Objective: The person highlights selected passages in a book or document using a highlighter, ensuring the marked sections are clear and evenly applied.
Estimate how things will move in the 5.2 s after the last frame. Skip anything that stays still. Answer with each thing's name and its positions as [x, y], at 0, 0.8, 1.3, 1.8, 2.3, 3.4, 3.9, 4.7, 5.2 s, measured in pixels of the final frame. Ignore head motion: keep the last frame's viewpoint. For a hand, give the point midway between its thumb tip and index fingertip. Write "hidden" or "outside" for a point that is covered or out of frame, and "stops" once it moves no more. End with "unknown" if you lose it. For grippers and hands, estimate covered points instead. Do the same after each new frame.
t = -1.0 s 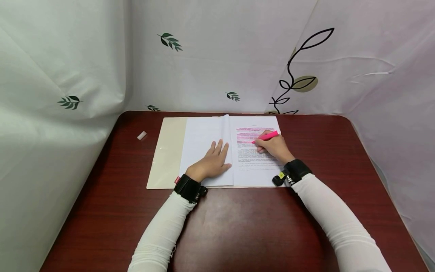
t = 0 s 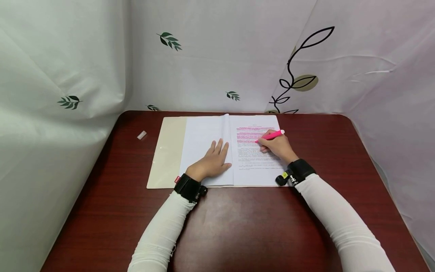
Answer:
pink highlighter: [271, 136] [273, 136] [275, 137] [276, 136] [278, 136] [282, 137] [283, 136] [286, 136] [288, 136]
right hand: [258, 141] [261, 141] [263, 141] [264, 140] [265, 141] [270, 141] [271, 141] [273, 140] [275, 141]

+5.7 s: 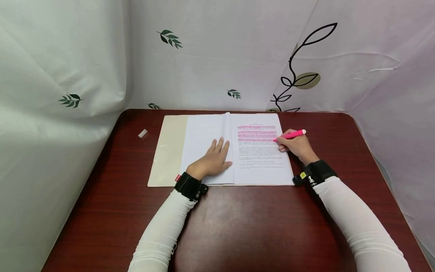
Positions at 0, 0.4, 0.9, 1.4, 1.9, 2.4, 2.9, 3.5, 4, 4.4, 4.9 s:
pink highlighter: [291, 135] [293, 136] [295, 136] [298, 136] [285, 125] [258, 131] [253, 134] stops
right hand: [278, 140] [279, 140] [282, 139] [282, 138] [269, 127] [245, 134] [241, 139] stops

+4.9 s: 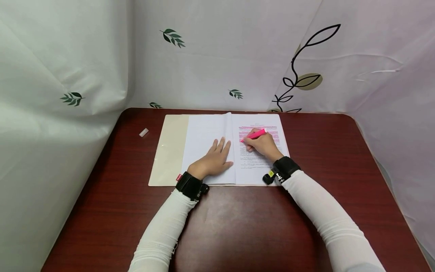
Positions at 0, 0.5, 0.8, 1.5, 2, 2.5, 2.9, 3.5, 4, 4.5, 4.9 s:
pink highlighter: [255, 135] [256, 135] [258, 135] [259, 135] [262, 135] [264, 135] [265, 135] [267, 135] [268, 136] [270, 135] [272, 136]
right hand: [243, 141] [244, 140] [246, 140] [247, 140] [249, 141] [251, 141] [253, 141] [255, 141] [256, 141] stops

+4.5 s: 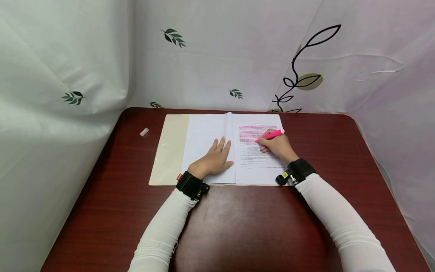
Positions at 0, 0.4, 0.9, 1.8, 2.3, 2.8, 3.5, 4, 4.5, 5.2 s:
pink highlighter: [271, 135] [272, 136] [275, 136] [278, 136] [281, 136] [283, 136] [285, 136] [287, 137] [289, 137] [292, 137]
right hand: [258, 141] [260, 141] [262, 141] [266, 141] [268, 141] [269, 141] [273, 141] [274, 141] [276, 141] [279, 141]

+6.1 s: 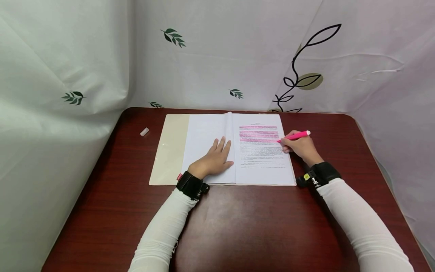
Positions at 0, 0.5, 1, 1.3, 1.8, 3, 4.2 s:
pink highlighter: [295, 137] [296, 137] [298, 136] [305, 135] [304, 141] [303, 146] [302, 147]
right hand: [282, 141] [283, 141] [284, 139] [290, 134] [289, 138] [292, 141] [292, 142]

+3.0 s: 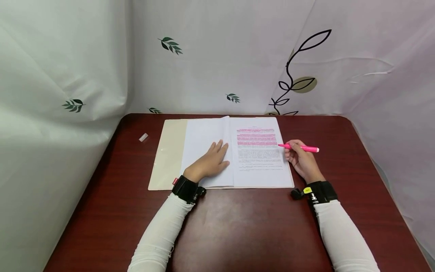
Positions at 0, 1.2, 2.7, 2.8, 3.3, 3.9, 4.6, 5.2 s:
pink highlighter: [299, 148] [299, 148] [299, 148] [298, 148] [298, 148] [297, 148] [299, 145] [297, 136]
clear highlighter cap: [143, 138] hidden hidden hidden hidden [150, 132] [178, 126] [206, 130]
left hand: [225, 152] [158, 131] [142, 136] [142, 136] [139, 136] [147, 131] [178, 123] [206, 128]
right hand: [288, 143] [288, 144] [289, 144] [289, 144] [289, 144] [287, 144] [291, 140] [288, 131]

